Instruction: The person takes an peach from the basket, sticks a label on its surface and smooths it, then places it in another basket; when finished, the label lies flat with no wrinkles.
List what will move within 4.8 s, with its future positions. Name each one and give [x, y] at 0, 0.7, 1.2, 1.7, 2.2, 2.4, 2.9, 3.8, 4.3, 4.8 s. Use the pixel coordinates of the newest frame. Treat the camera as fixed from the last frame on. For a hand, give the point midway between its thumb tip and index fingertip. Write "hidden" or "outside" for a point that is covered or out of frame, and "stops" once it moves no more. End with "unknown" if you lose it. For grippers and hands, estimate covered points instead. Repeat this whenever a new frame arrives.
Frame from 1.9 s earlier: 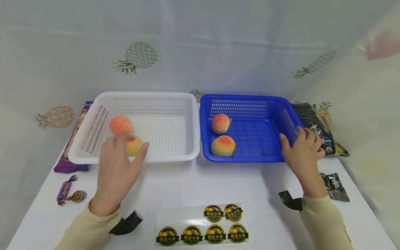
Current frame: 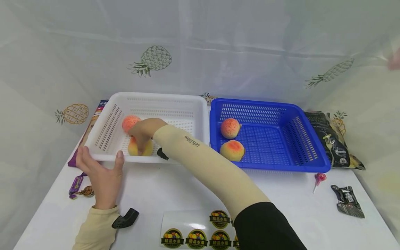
yellow peach with red blush: [141, 147] [158, 137] [211, 188] [210, 188] [208, 184] stops
glossy white sheet of fruit labels: [206, 231] [206, 231] [206, 231] [206, 231] [206, 231] [206, 231] [206, 231] [200, 222] [203, 219] [204, 223]
round black and gold label: [219, 219] [219, 219] [219, 219] [219, 219] [219, 219] [219, 219] [219, 219] [216, 209] [219, 202] [223, 202]
round black and gold label: [241, 219] [241, 219] [241, 219] [241, 219] [241, 219] [241, 219] [241, 219] [233, 201] [229, 190] [229, 199]
left hand: [100, 151] [99, 151] [99, 150] [99, 151] [109, 155] [160, 179] [201, 224] [206, 221] [212, 218] [210, 223]
right hand: [133, 148] [156, 138] [209, 193] [209, 192] [208, 185] [209, 183] [226, 184] [221, 210] [216, 211] [226, 211]

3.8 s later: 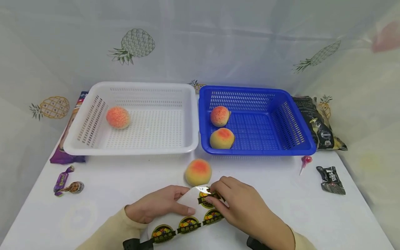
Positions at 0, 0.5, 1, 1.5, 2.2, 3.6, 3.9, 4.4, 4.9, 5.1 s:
round black and gold label: [207, 199] [210, 192] [213, 191] [218, 190] [220, 186] [204, 164] [203, 170] [208, 180] stops
round black and gold label: [223, 189] [218, 180] [219, 189] [220, 197] stops
left hand: [197, 210] [202, 208] [201, 212] [192, 208] [204, 174] [197, 164] [202, 169] [205, 177] stops
right hand: [210, 200] [205, 201] [216, 200] [225, 192] [227, 189] [201, 179] [211, 168] [208, 172] stops

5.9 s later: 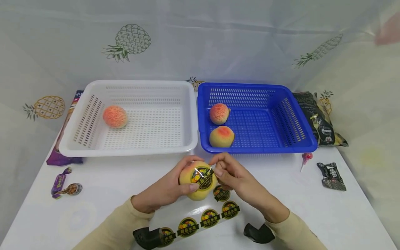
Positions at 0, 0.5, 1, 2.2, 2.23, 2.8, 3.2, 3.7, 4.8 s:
yellow peach with red blush: [198, 181] [198, 181] [196, 173] [244, 107] [245, 107] [241, 117] [241, 117] [238, 118] [238, 118]
round black and gold label: [202, 178] [203, 180] [200, 168] hidden hidden hidden hidden hidden hidden
left hand: [201, 175] [203, 177] [201, 170] [252, 105] [252, 106] [249, 117] [250, 116] [246, 100] [76, 149]
right hand: [214, 170] [214, 169] [296, 123] [303, 123] stops

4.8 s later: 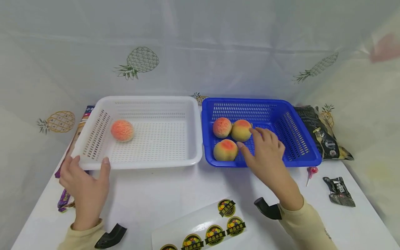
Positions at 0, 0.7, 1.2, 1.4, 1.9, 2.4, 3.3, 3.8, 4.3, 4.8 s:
speckled pink peach: [123, 131] [123, 131] [120, 131] [121, 131] [133, 125] [193, 194] [200, 186] [197, 186] stops
glossy white sheet of fruit labels: [198, 228] [198, 228] [198, 228] [198, 228] [198, 228] [198, 228] [198, 228] [198, 228] [196, 231] [192, 222]
left hand: [88, 160] [91, 163] [91, 162] [91, 163] [91, 163] [89, 163] [90, 161] [178, 212] [195, 227] [191, 226]
right hand: [247, 137] [123, 129] [114, 130] [115, 132] [127, 129] [190, 201] [199, 188] [198, 188] [200, 188] [225, 199]

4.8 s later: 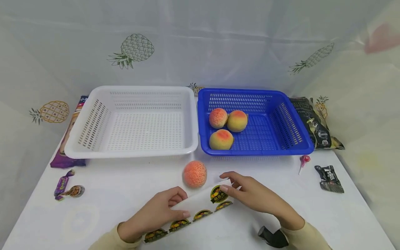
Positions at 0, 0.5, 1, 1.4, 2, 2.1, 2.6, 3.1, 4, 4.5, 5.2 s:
glossy white sheet of fruit labels: [189, 209] [189, 209] [186, 214] [188, 217] [194, 219] [195, 220] [194, 226] stops
round black and gold label: [219, 194] [212, 193] [209, 182] [207, 181] [220, 180] [223, 180] [225, 178] [223, 173] [207, 167] [204, 164] [204, 171]
left hand: [189, 211] [198, 207] [205, 196] [207, 194] [207, 202] [209, 207] [212, 209] [200, 177] [201, 175] [199, 169] [200, 168]
right hand: [222, 186] [221, 198] [209, 194] [211, 193] [228, 184] [232, 182] [233, 180] [232, 176] [213, 175] [206, 178] [209, 172]

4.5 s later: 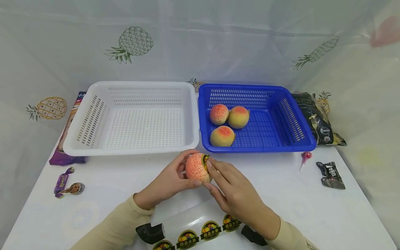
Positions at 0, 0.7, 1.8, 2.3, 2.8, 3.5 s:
speckled pink peach: [199, 169] [199, 174] [199, 180] [201, 182] [197, 178] [212, 159]
round black and gold label: [206, 163] [205, 170] [205, 180] [204, 183] [199, 178] [218, 157]
left hand: [200, 167] [201, 167] [204, 176] [204, 173] [200, 167] [213, 151]
right hand: [207, 177] [211, 170] [212, 173] [209, 174] [226, 168] [308, 128]

